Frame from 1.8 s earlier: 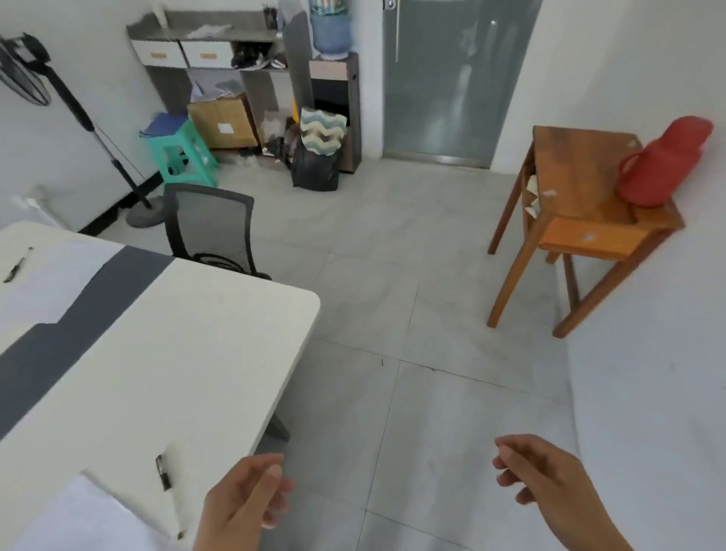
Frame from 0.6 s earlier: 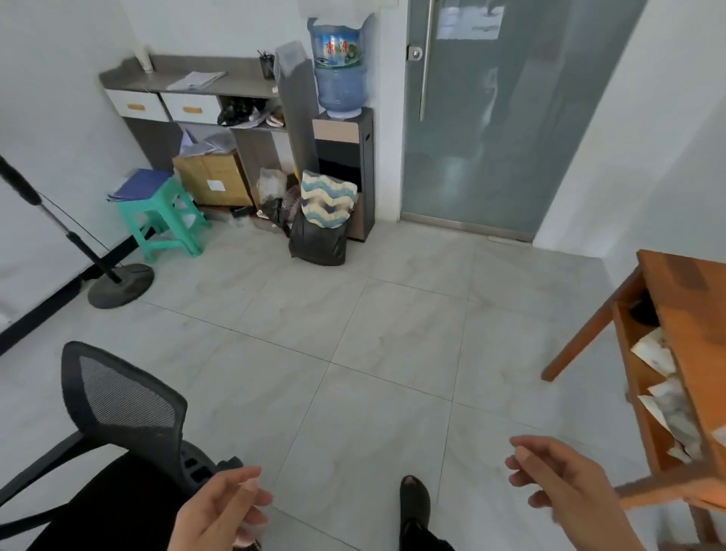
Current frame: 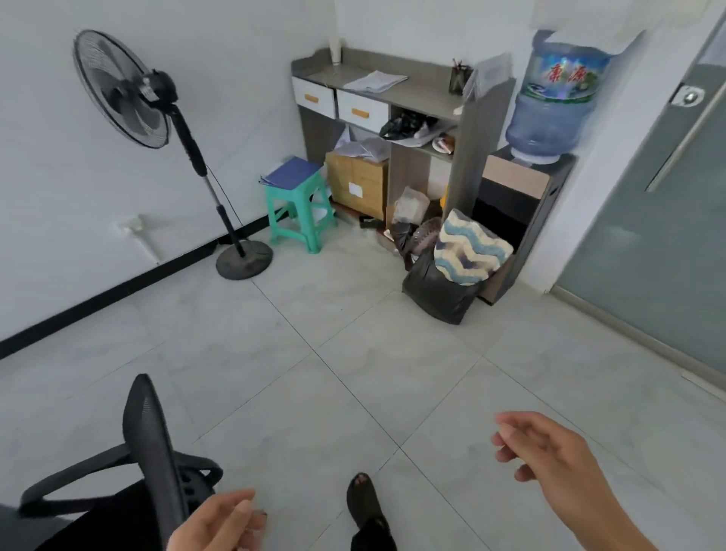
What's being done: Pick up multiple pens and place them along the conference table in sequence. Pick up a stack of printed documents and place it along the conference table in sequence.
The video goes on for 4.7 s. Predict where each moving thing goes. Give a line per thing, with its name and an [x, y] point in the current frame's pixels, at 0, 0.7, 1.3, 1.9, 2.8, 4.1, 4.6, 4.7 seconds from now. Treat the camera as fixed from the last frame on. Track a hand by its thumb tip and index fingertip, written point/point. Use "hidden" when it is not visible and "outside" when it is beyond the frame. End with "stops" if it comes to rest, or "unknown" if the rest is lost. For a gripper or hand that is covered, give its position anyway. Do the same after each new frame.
stack of printed documents: [375, 82] [375, 82] [375, 82] [375, 82] [375, 82] [375, 44] [366, 41] [362, 45]
left hand: [254, 511]/[264, 511] [301, 218]/[308, 215] [304, 152]/[308, 151] [325, 99]/[328, 98] [354, 73]/[355, 72] [366, 39]/[371, 42] [356, 38]/[361, 41] [350, 43]/[355, 47]
right hand: [503, 431]/[494, 427] [422, 206]/[418, 204] [383, 131]/[380, 130] [390, 102]/[388, 101] [395, 72]/[404, 75] [378, 47]/[381, 45] [373, 39]/[374, 39] [368, 43]/[368, 44]

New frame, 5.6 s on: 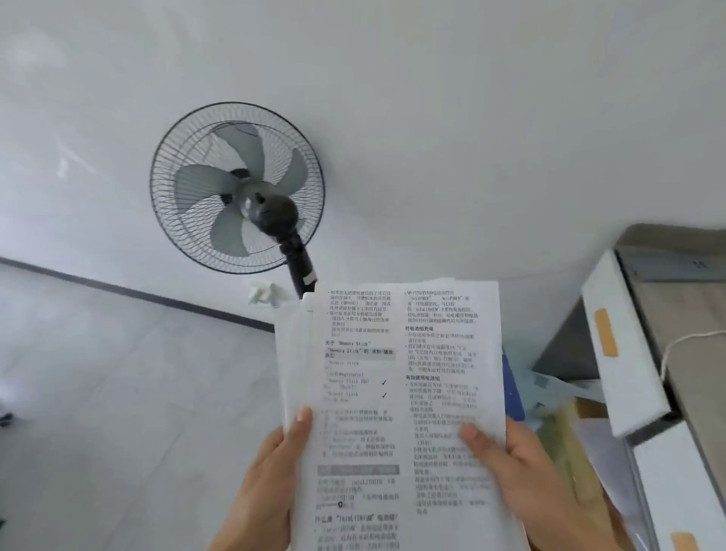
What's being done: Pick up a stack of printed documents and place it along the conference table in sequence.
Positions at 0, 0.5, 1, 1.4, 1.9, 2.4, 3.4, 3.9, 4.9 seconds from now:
stack of printed documents: [399, 415] [46, 496] outside outside outside outside hidden outside outside
left hand: [313, 410]/[331, 422] outside outside outside outside outside unknown
right hand: [462, 428]/[446, 416] [131, 453]/[123, 439] outside outside outside outside outside outside outside

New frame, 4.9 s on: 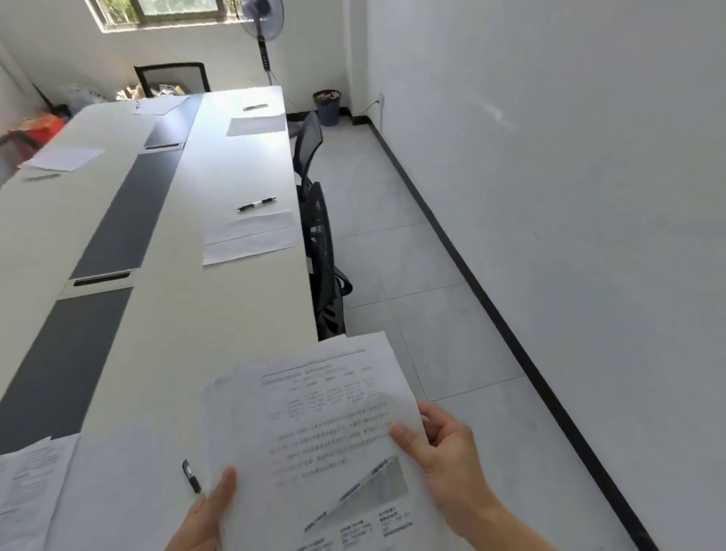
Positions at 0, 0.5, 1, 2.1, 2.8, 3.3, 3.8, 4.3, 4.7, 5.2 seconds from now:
stack of printed documents: [327, 452] [397, 354] [471, 264] [297, 177] [249, 211] [217, 261] [228, 225] [319, 154] [375, 120] [354, 100]
printed sheets with table and wedge chart: hidden hidden hidden [340, 175] [260, 229] [255, 262] [249, 238] stops
right hand: [392, 426]/[392, 411] [451, 345]/[452, 341] [514, 249]/[503, 250] [357, 151]/[343, 172] [259, 211]/[253, 213] [251, 239]/[243, 246] [233, 208]/[239, 233] [332, 141]/[329, 150] [390, 112]/[387, 115] [371, 93]/[369, 105]

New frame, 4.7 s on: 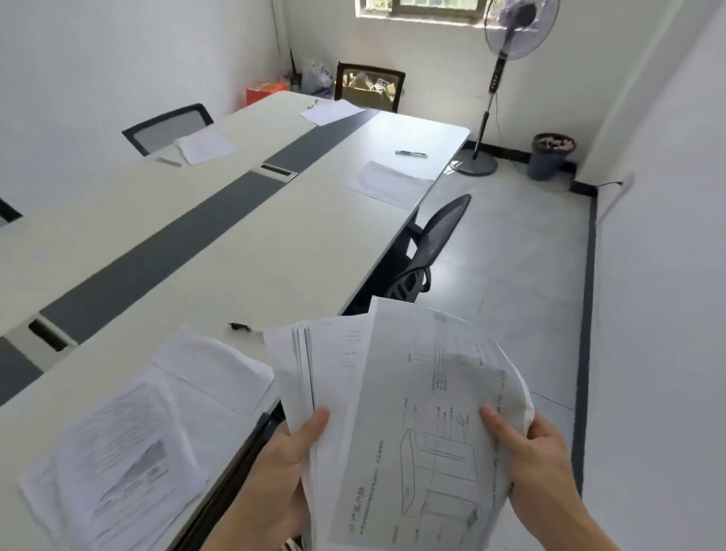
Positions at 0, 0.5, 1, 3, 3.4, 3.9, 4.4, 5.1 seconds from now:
stack of printed documents: [408, 429] [440, 301] [492, 237] [338, 178] [376, 153] [499, 131] [579, 123] [571, 77]
left hand: [328, 413]/[352, 399] [376, 270]/[392, 276] [447, 208]/[461, 219] [328, 180]/[328, 176] [367, 139]/[367, 142] [475, 120]/[473, 134] [549, 113]/[547, 125] [543, 65]/[536, 79]
right hand: [480, 409]/[475, 403] [489, 308]/[484, 312] [537, 258]/[524, 260] [379, 194]/[376, 187] [397, 154]/[388, 169] [525, 126]/[523, 132] [605, 123]/[603, 127] [592, 82]/[591, 88]

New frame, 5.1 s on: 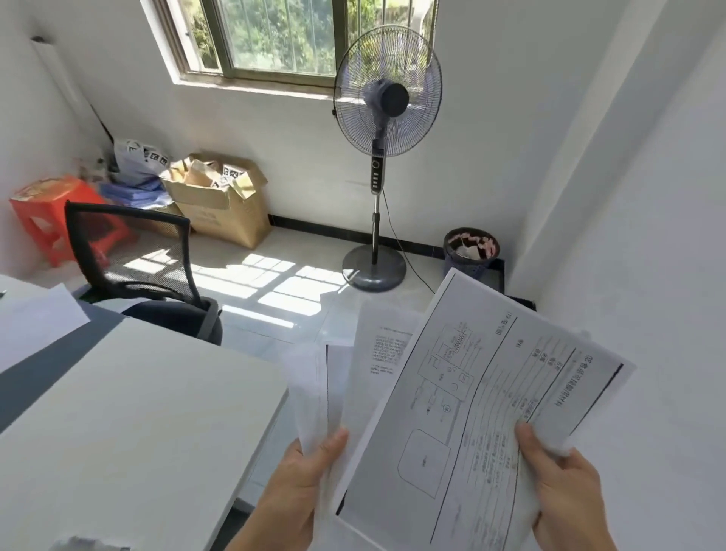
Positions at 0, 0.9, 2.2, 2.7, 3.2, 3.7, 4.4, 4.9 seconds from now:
stack of printed documents: [454, 420] [298, 243] [125, 239] [105, 265] [63, 320] [49, 371] [83, 201] [153, 138]
printed sheets with schematic form: hidden hidden [137, 253] [116, 282] [54, 313] [87, 365] [65, 370] [65, 370]
left hand: [351, 436]/[355, 421] [256, 256]/[260, 274] [101, 247]/[100, 253] [99, 286]/[98, 287] [47, 332]/[49, 339] [34, 381]/[39, 386] [36, 191]/[37, 209] [129, 137]/[129, 140]
right hand: [517, 425]/[514, 415] [333, 233]/[328, 235] [134, 221]/[133, 231] [101, 251]/[100, 260] [39, 285]/[41, 288] [59, 335]/[39, 338] [100, 188]/[104, 200] [170, 128]/[173, 137]

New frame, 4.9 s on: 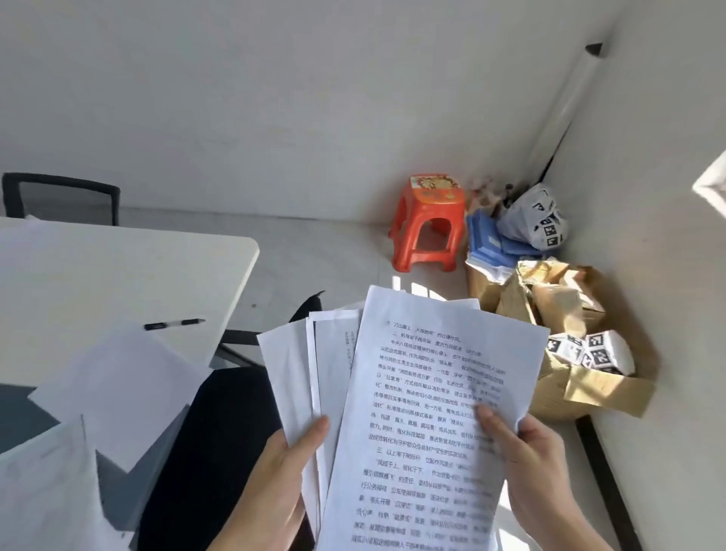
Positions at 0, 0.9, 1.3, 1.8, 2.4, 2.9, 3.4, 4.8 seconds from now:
stack of printed documents: [408, 423] [421, 206] [392, 147] [305, 128] [214, 131] [158, 136] [76, 174] [37, 103]
printed sheets with dense text: hidden hidden [403, 130] [308, 102] [219, 99] [163, 124] [46, 165] [0, 107]
left hand: [334, 422]/[349, 404] [391, 194]/[380, 206] [366, 135]/[358, 156] [274, 128]/[275, 133] [190, 123]/[191, 142] [145, 113]/[154, 158] [53, 164]/[60, 189] [25, 94]/[28, 107]
right hand: [480, 415]/[473, 416] [454, 208]/[453, 210] [420, 146]/[413, 144] [326, 124]/[319, 131] [240, 119]/[236, 129] [174, 142]/[163, 147] [60, 179]/[45, 185] [37, 94]/[44, 103]

